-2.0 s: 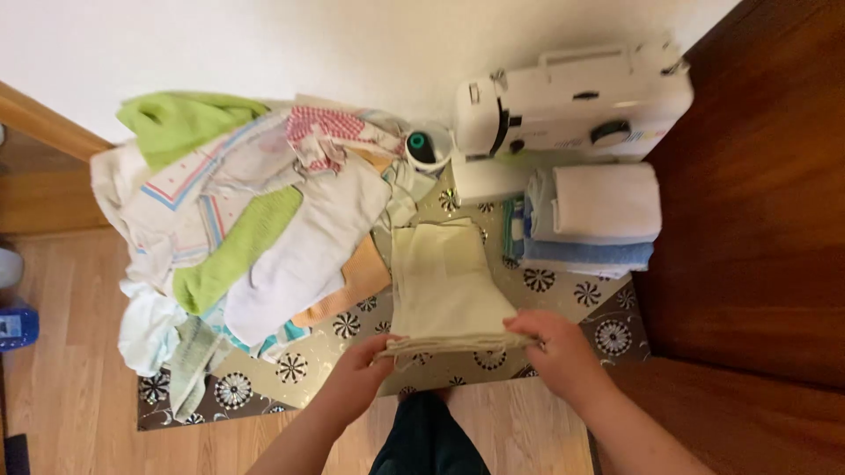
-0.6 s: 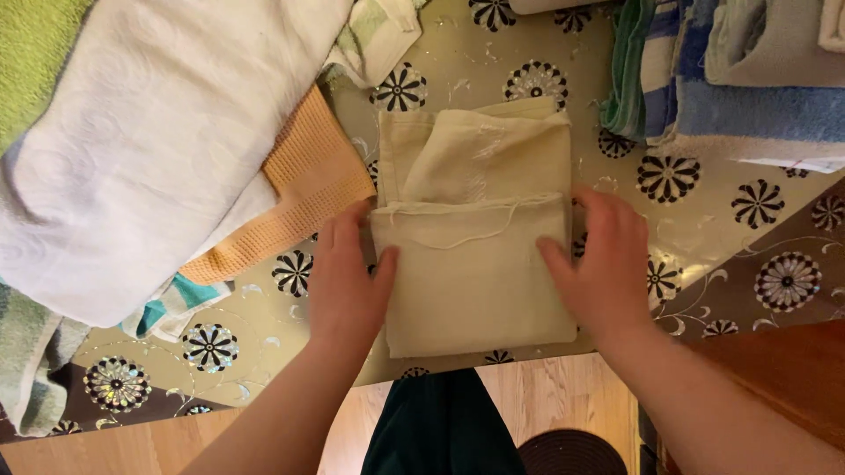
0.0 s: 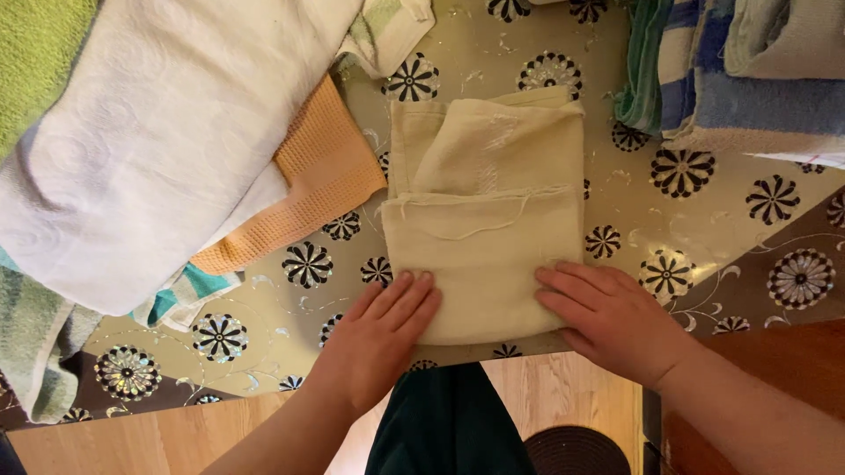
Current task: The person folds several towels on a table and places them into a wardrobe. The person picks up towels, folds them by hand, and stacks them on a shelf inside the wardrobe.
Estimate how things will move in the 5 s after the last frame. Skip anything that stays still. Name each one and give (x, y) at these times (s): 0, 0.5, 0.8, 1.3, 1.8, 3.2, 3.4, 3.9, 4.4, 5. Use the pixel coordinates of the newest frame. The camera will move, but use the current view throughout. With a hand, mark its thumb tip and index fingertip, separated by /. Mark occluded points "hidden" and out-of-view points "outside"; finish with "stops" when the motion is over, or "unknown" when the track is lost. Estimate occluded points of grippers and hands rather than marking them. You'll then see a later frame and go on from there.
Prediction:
pale yellow towel: (483, 224) (491, 243) (501, 194) (492, 155) (480, 165) (501, 261) (485, 293) outside hidden hidden
left hand: (405, 342)/(437, 294) (401, 320)/(430, 310) (388, 184)/(397, 178) (474, 171)/(478, 121) (445, 182)/(437, 126) (431, 250)/(434, 253) (400, 304)/(412, 291) outside unknown
right hand: (559, 333)/(539, 296) (593, 310)/(583, 303) (607, 166)/(594, 151) (488, 129)/(476, 87) (496, 152)/(520, 99) (575, 242)/(572, 223) (570, 258)/(561, 231) (370, 440)/(361, 302) unknown

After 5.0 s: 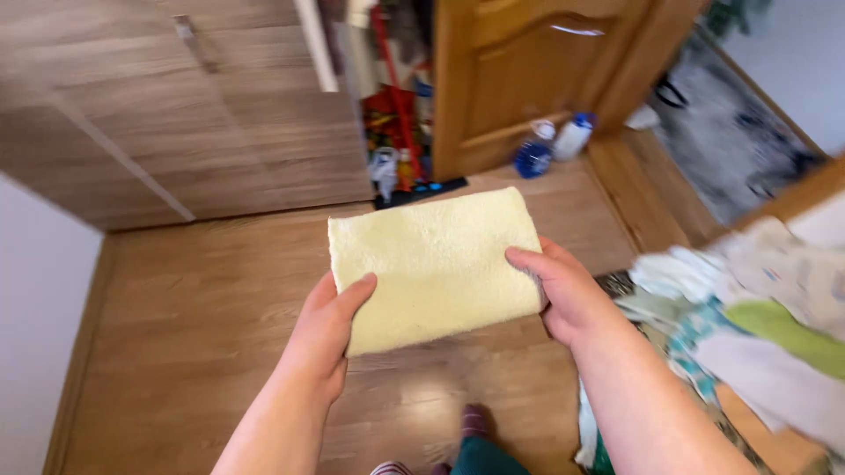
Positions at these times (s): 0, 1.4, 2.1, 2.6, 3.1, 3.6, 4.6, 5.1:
pale yellow towel: (436, 270) outside outside outside outside outside outside outside
left hand: (373, 279)/(378, 260) outside outside outside outside outside outside outside
right hand: (509, 256)/(500, 239) outside outside outside outside outside outside outside

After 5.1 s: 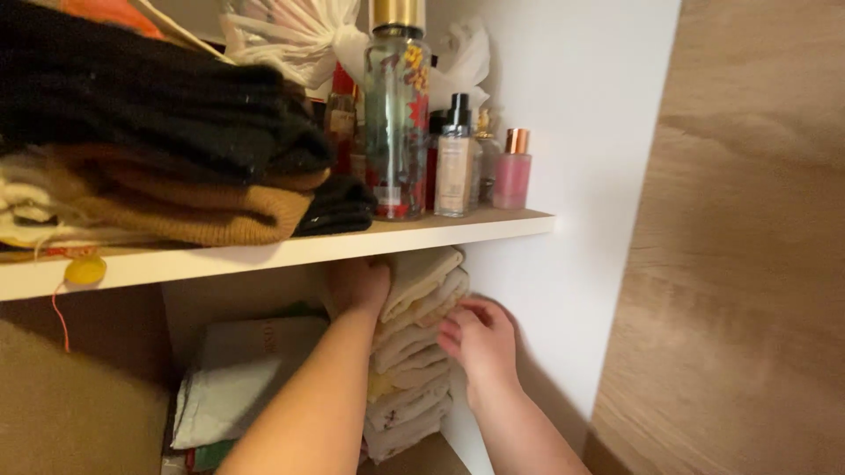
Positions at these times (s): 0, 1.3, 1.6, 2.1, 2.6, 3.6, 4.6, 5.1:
pale yellow towel: (417, 277) (394, 266) stops
left hand: (376, 263)/(370, 250) outside outside unknown
right hand: (460, 312)/(457, 304) outside outside unknown

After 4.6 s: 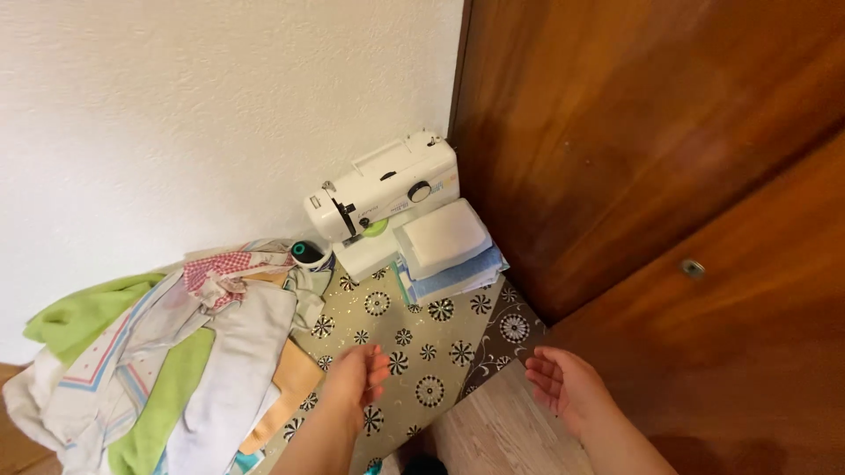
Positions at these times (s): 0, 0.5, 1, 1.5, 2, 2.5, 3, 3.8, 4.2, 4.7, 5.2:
small cream-white towel: (445, 234) (445, 234) (445, 232) (441, 231) (411, 261) (343, 393) outside hidden hidden hidden hidden
left hand: (369, 351)/(379, 349) (380, 274)/(385, 280) (431, 240)/(420, 251) (423, 226)/(420, 241) (390, 268)/(387, 270) (329, 445)/(317, 434) outside unknown
right hand: (543, 351)/(535, 350) (505, 262)/(502, 263) (470, 219)/(481, 225) (454, 219)/(464, 228) (437, 244)/(431, 249) (370, 354)/(359, 353) outside unknown

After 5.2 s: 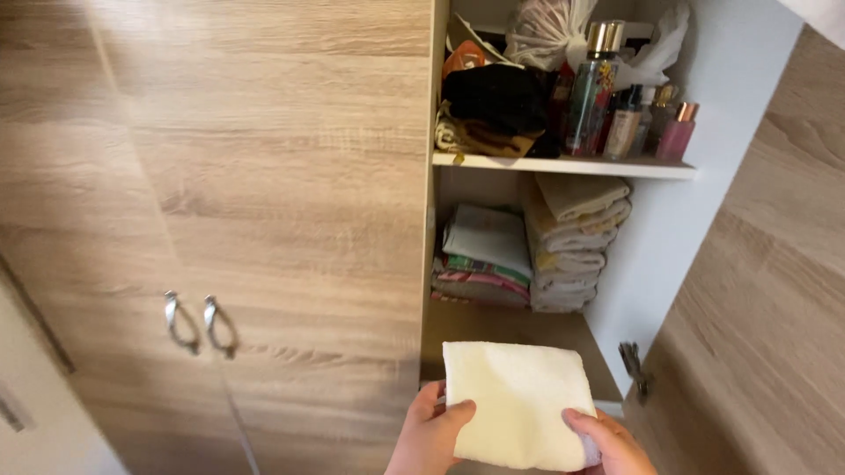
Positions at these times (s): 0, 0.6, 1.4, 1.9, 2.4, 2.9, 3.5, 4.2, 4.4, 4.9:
small cream-white towel: (519, 404) (519, 297) (493, 236) (491, 237) (489, 239) (492, 240) (492, 240) (492, 240) (492, 240) hidden
left hand: (469, 401)/(467, 389) (480, 271)/(466, 261) (466, 228)/(460, 221) (466, 228)/(460, 222) (462, 233)/(449, 231) (472, 247)/(458, 239) (517, 317)/(517, 313) (584, 455)/(596, 460) outside outside
right hand: (568, 409)/(556, 407) (554, 293)/(550, 292) (511, 229)/(521, 236) (517, 230)/(533, 229) (518, 237)/(533, 240) (529, 265)/(534, 264) (551, 319)/(548, 317) outside outside unknown

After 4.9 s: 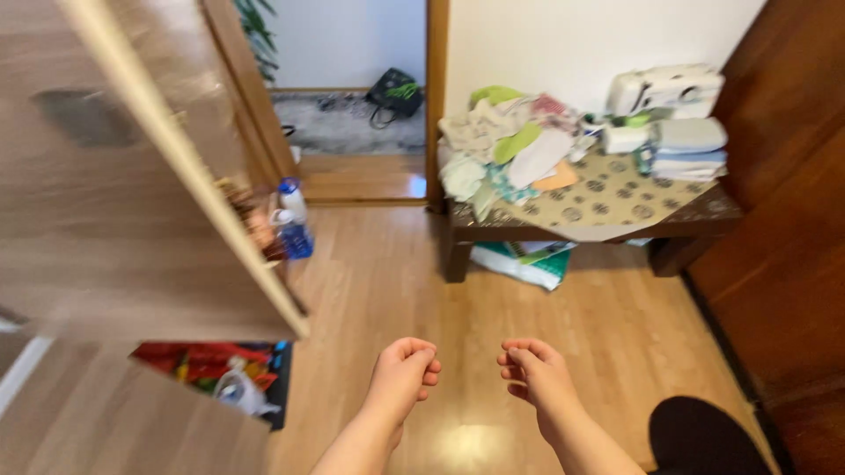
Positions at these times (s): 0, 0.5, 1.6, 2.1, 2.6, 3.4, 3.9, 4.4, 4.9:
light grey-green towel: (689, 133) (689, 133) (689, 133) (689, 133) (689, 133) (686, 131) (692, 128) (699, 107) (666, 98)
left hand: (427, 360)/(435, 353) (589, 245)/(593, 245) (707, 133)/(711, 131) (701, 116)/(703, 117) (668, 111)/(668, 115) (676, 116)/(659, 135) (683, 109)/(671, 125) (690, 90)/(684, 98) (664, 88)/(654, 94)
right hand: (514, 353)/(506, 348) (722, 290)/(707, 281) (835, 163)/(826, 164) (809, 118)/(798, 122) (756, 118)/(752, 124) (708, 113)/(718, 132) (716, 118)/(721, 131) (726, 102)/(718, 107) (695, 85)/(682, 92)

